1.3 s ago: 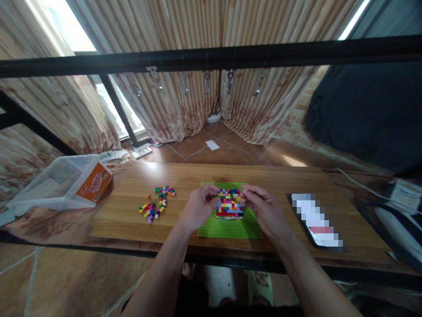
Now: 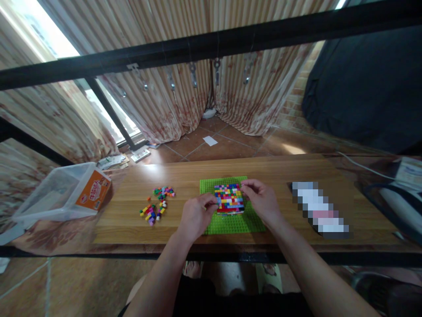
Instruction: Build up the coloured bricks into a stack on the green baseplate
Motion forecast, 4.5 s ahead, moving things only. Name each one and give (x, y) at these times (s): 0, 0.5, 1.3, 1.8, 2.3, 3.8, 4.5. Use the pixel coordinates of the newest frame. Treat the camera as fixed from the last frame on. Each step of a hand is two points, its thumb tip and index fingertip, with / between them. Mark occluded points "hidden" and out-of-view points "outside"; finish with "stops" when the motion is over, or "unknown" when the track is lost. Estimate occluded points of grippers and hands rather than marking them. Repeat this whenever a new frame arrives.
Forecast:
small pale brick: (242, 184) (241, 185) (240, 187) (234, 188) (221, 200) (219, 203) hidden
right hand: (241, 186)/(240, 186) (241, 187)/(240, 186) (241, 188)/(238, 187) (238, 192)/(232, 191) (225, 206)/(218, 203) (222, 207)/(215, 201) (231, 200)/(225, 196)

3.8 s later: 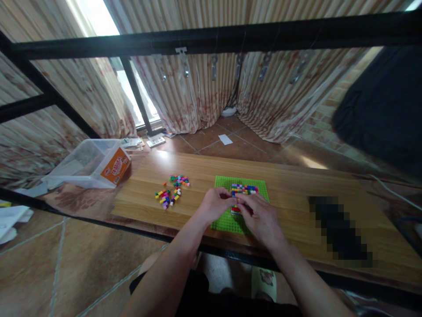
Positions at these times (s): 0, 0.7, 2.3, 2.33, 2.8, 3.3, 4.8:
left hand: (237, 201)/(234, 202) (237, 201)/(233, 201) (174, 192)/(179, 192) (173, 193)/(178, 193) (175, 201)/(175, 198) (189, 193)/(188, 193) (252, 198)/(248, 199)
right hand: (239, 204)/(232, 198) (249, 200)/(243, 195) (243, 203)/(244, 191) (243, 203)/(244, 191) (243, 203)/(245, 192) (243, 202)/(245, 191) (249, 198)/(247, 204)

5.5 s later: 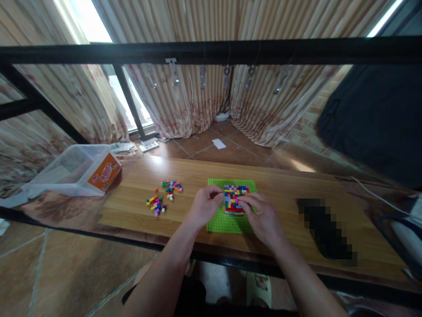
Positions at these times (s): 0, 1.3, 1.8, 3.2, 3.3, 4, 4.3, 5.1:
left hand: (224, 196)/(224, 199) (224, 201)/(226, 204) (225, 201)/(227, 204) (225, 201)/(228, 204) (225, 201)/(227, 204) (227, 200)/(229, 199) (236, 201)/(235, 195) (229, 197)/(228, 194)
right hand: (240, 202)/(235, 203) (237, 200)/(237, 203) (235, 200)/(236, 203) (234, 200)/(234, 204) (233, 200)/(234, 204) (241, 196)/(237, 197) (237, 198)/(234, 199) (244, 200)/(243, 200)

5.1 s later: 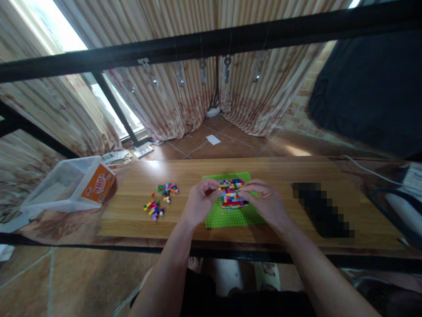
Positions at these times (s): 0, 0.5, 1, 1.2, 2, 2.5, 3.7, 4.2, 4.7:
small yellow brick: (219, 188) (217, 190) (217, 191) (217, 191) (218, 190) (218, 191) (226, 191) (223, 202) (224, 200)
left hand: (223, 192)/(222, 190) (219, 194)/(220, 193) (218, 194)/(220, 193) (218, 194)/(220, 193) (219, 195)/(221, 193) (219, 195)/(221, 194) (229, 197)/(227, 193) (214, 200)/(215, 207) (223, 201)/(221, 207)
right hand: (238, 193)/(238, 193) (231, 198)/(230, 199) (230, 198)/(232, 199) (232, 197)/(233, 199) (233, 194)/(234, 196) (231, 194)/(233, 197) (230, 194)/(227, 193) (227, 202)/(224, 202) (226, 199)/(225, 201)

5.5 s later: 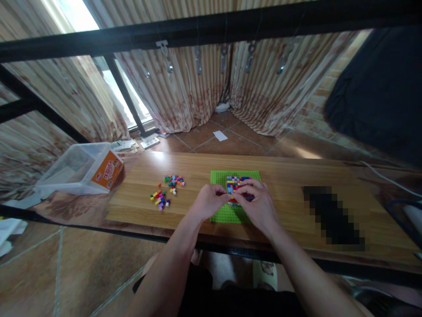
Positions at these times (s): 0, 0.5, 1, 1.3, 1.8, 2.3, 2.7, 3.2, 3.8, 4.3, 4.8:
left hand: (230, 196)/(227, 202) (230, 195)/(228, 200) (173, 189)/(176, 189) (168, 200)/(170, 197) (173, 195)/(175, 193) unknown
right hand: (234, 192)/(234, 196) (235, 192)/(235, 195) (249, 189)/(247, 188) (250, 189)/(248, 189) (248, 190)/(246, 190) (248, 188)/(244, 187) (241, 199)/(240, 198) (248, 198)/(246, 198) (248, 196)/(240, 190) (240, 198)/(233, 198) (237, 198)/(231, 196)

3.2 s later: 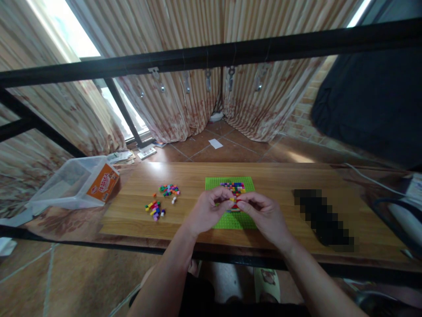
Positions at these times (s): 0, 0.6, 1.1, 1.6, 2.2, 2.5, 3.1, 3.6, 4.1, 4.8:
small red brick: (238, 203) (237, 200) (229, 201) (228, 201) (229, 201) (229, 201) (229, 201) (229, 201) (229, 201) hidden
left hand: (234, 203)/(233, 204) (218, 197)/(218, 198) (217, 200)/(220, 202) (218, 203)/(222, 206) (217, 203)/(222, 206) (217, 204)/(222, 206) (218, 204)/(222, 207) (218, 203)/(222, 206) (218, 201)/(221, 202) (228, 202)/(233, 201)
right hand: (238, 204)/(237, 204) (239, 202)/(232, 197) (232, 205)/(226, 205) (230, 204)/(224, 203) (235, 197)/(233, 195) (232, 197)/(233, 192) (230, 199)/(232, 191) (230, 199)/(232, 190) (242, 192)/(240, 190) (232, 203)/(225, 201)

